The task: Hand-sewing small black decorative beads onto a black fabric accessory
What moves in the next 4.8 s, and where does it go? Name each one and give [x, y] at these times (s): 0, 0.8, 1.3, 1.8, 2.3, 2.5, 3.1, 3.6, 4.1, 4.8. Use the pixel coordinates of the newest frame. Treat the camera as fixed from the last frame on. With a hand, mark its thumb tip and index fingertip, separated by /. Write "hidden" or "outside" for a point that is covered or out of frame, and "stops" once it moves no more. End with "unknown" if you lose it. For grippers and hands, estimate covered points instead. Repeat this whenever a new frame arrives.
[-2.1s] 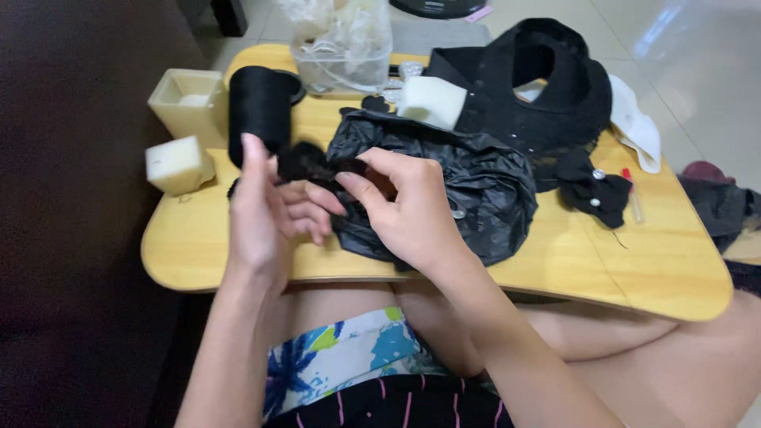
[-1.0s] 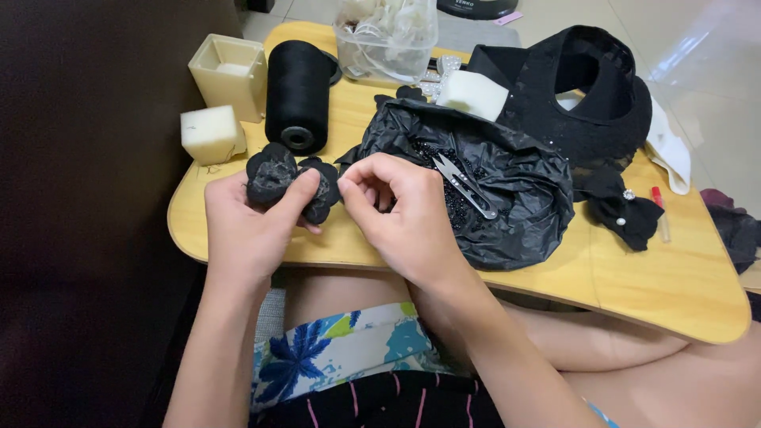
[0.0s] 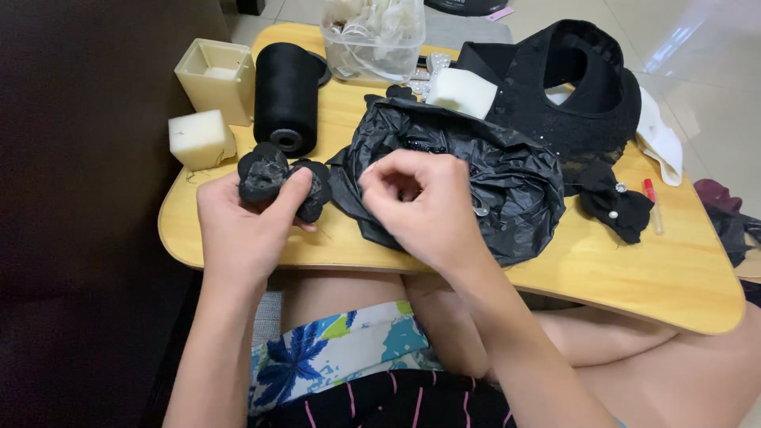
black fabric flower piece: [283, 183] [302, 186] [307, 189] [301, 192] [299, 194] [303, 197] [309, 204] [261, 200] [293, 218] [312, 210]
left hand: [300, 173]/[300, 193] [319, 178]/[320, 204] [322, 180]/[325, 211] [322, 186]/[323, 209] [322, 186]/[321, 197] [330, 193]/[328, 205] [334, 203]/[330, 213] [287, 189]/[282, 188] [326, 217]/[314, 217] [333, 216]/[334, 211]
right hand: [372, 185]/[368, 199] [351, 202]/[346, 203] [361, 191]/[356, 206] [380, 176]/[380, 166] [373, 182]/[363, 190] [356, 191]/[349, 190] [355, 190]/[350, 211] [331, 222]/[333, 234] [331, 204]/[326, 201] [344, 188]/[333, 193]

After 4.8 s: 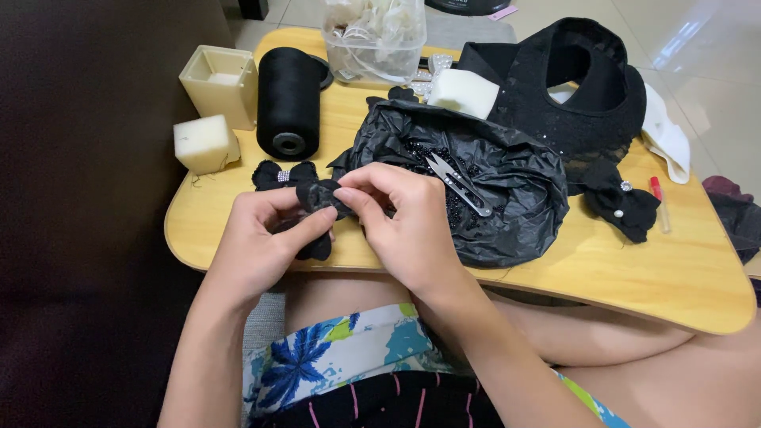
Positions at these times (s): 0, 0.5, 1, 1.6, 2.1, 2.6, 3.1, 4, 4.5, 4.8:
black fabric flower piece: [313, 210] [286, 204] [293, 201] [296, 198] [301, 198] [299, 203] [305, 203] [308, 203] [306, 200] [302, 201]
left hand: [334, 216]/[335, 211] [303, 210]/[308, 205] [313, 209]/[315, 199] [319, 204]/[321, 203] [323, 205]/[321, 214] [321, 212]/[323, 213] [324, 213]/[326, 213] [328, 200]/[325, 219] [325, 199]/[318, 223] [320, 194]/[315, 220]
right hand: [345, 188]/[333, 193] [355, 175]/[349, 175] [336, 206]/[332, 216] [333, 203]/[336, 213] [341, 200]/[335, 213] [337, 205]/[331, 214] [345, 194]/[336, 209] [343, 189]/[334, 204] [359, 184]/[350, 192] [388, 171]/[375, 172]

